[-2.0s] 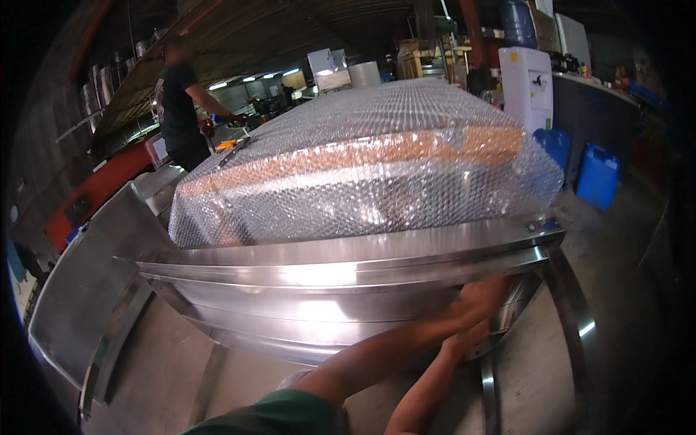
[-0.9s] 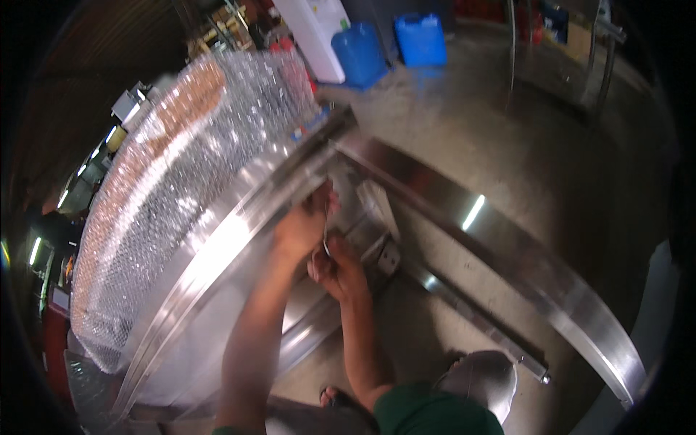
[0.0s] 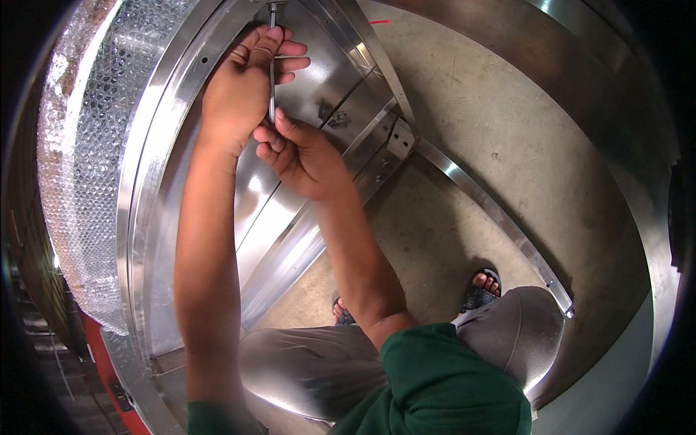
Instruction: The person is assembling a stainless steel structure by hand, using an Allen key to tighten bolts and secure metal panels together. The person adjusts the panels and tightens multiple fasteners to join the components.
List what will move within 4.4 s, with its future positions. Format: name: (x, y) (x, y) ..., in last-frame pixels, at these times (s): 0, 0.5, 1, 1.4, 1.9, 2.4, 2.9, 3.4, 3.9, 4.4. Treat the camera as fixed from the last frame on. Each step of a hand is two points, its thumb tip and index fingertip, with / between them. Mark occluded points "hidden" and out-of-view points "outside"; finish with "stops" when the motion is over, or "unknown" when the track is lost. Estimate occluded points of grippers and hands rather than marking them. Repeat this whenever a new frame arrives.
silver Allen key: (272, 76) (284, 72) (275, 39) (283, 87) (293, 69) (289, 96) (303, 135) (277, 168) (253, 200) (265, 242)
bolt with washer: (273, 4) hidden hidden hidden hidden (282, 49) (311, 127) hidden hidden hidden
left hand: (273, 32)/(289, 38) (286, 36)/(284, 42) (285, 37)/(281, 48) (285, 32)/(295, 36) (287, 32)/(282, 38) (286, 74)/(307, 75) (301, 139)/(298, 145) (304, 169)/(301, 165) (256, 216)/(255, 205) (269, 253)/(273, 252)
right hand: (282, 108)/(269, 109) (320, 97)/(304, 104) (271, 115)/(284, 112) (298, 105)/(281, 113) (302, 105)/(310, 104) (331, 150)/(326, 139) (328, 114)/(334, 114) (317, 135)/(318, 125) (297, 156)/(302, 145) (319, 147)/(313, 141)

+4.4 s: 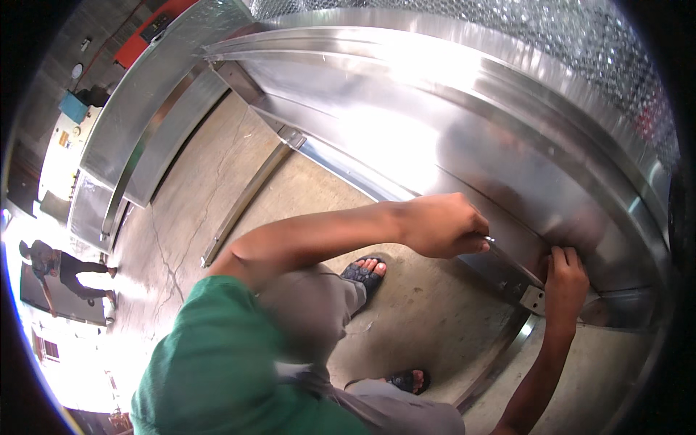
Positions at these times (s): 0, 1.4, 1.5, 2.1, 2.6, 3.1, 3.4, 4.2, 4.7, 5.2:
silver Allen key: (488, 239) (279, 159) (280, 158) (307, 145) (305, 144) (302, 142) (303, 143) (296, 143) (295, 143) (290, 151)
left hand: (482, 251)/(473, 242) (273, 147)/(278, 147) (273, 145)/(279, 146) (304, 139)/(310, 144) (302, 140)/(310, 141) (301, 142)/(307, 142) (301, 143)/(306, 142) (298, 143)/(303, 144) (299, 144)/(302, 143) (286, 152)/(292, 159)
right hand: (553, 258)/(557, 253) (279, 165)/(293, 175) (280, 162)/(294, 174) (308, 147)/(317, 152) (305, 144)/(313, 147) (301, 138)/(310, 142) (303, 139)/(301, 153) (289, 138)/(289, 141) (291, 134)/(290, 142) (292, 138)/(293, 148)

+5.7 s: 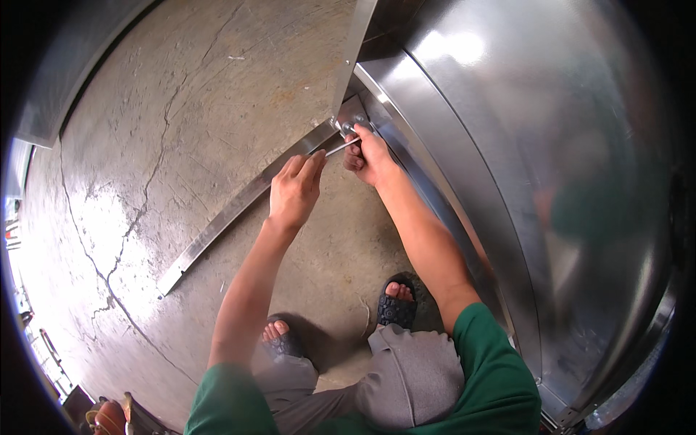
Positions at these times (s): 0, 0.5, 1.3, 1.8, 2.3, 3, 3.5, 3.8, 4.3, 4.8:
silver Allen key: (338, 148) (332, 139) (324, 139) (328, 146) (335, 156) (338, 153) (356, 154) (357, 147) (347, 161) (334, 143)
left hand: (325, 165)/(322, 155) (316, 152)/(314, 144) (303, 151)/(304, 146) (304, 158)/(306, 148) (321, 174)/(319, 172) (320, 179)/(317, 173) (353, 203)/(349, 190) (353, 186)/(351, 185) (340, 177)/(336, 172) (315, 154)/(314, 150)
right hand: (357, 126)/(350, 140) (351, 121)/(345, 134) (346, 128)/(337, 139) (345, 134)/(337, 145) (347, 137)/(343, 150) (319, 162)/(322, 177) (352, 173)/(360, 183) (358, 151)/(369, 152) (355, 137)/(354, 149) (358, 131)/(351, 145)

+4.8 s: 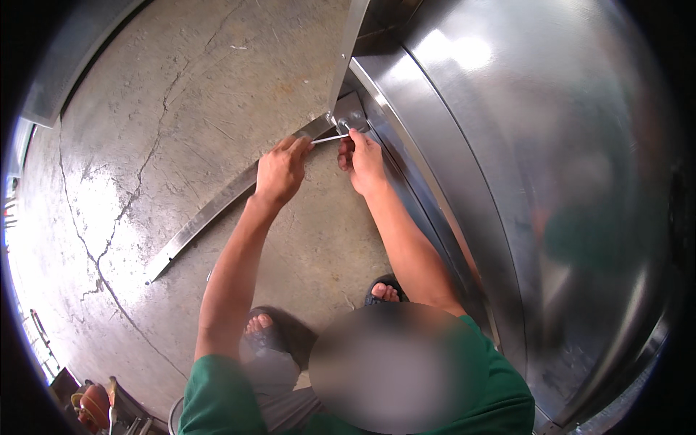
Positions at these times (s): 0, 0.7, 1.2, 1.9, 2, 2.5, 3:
silver Allen key: (329, 138) (329, 129) (332, 148) (355, 150) (356, 150) (352, 157) (341, 145)
left hand: (309, 148)/(308, 144) (302, 137)/(308, 134) (314, 164)/(313, 163) (361, 184)/(346, 172) (357, 180)/(349, 177) (353, 175)/(349, 173) (321, 167)/(319, 160)
right hand: (354, 128)/(347, 142) (351, 124)/(353, 134) (351, 128)/(351, 141) (355, 137)/(367, 140) (351, 132)/(359, 135) (353, 133)/(363, 139) (354, 129)/(351, 140)

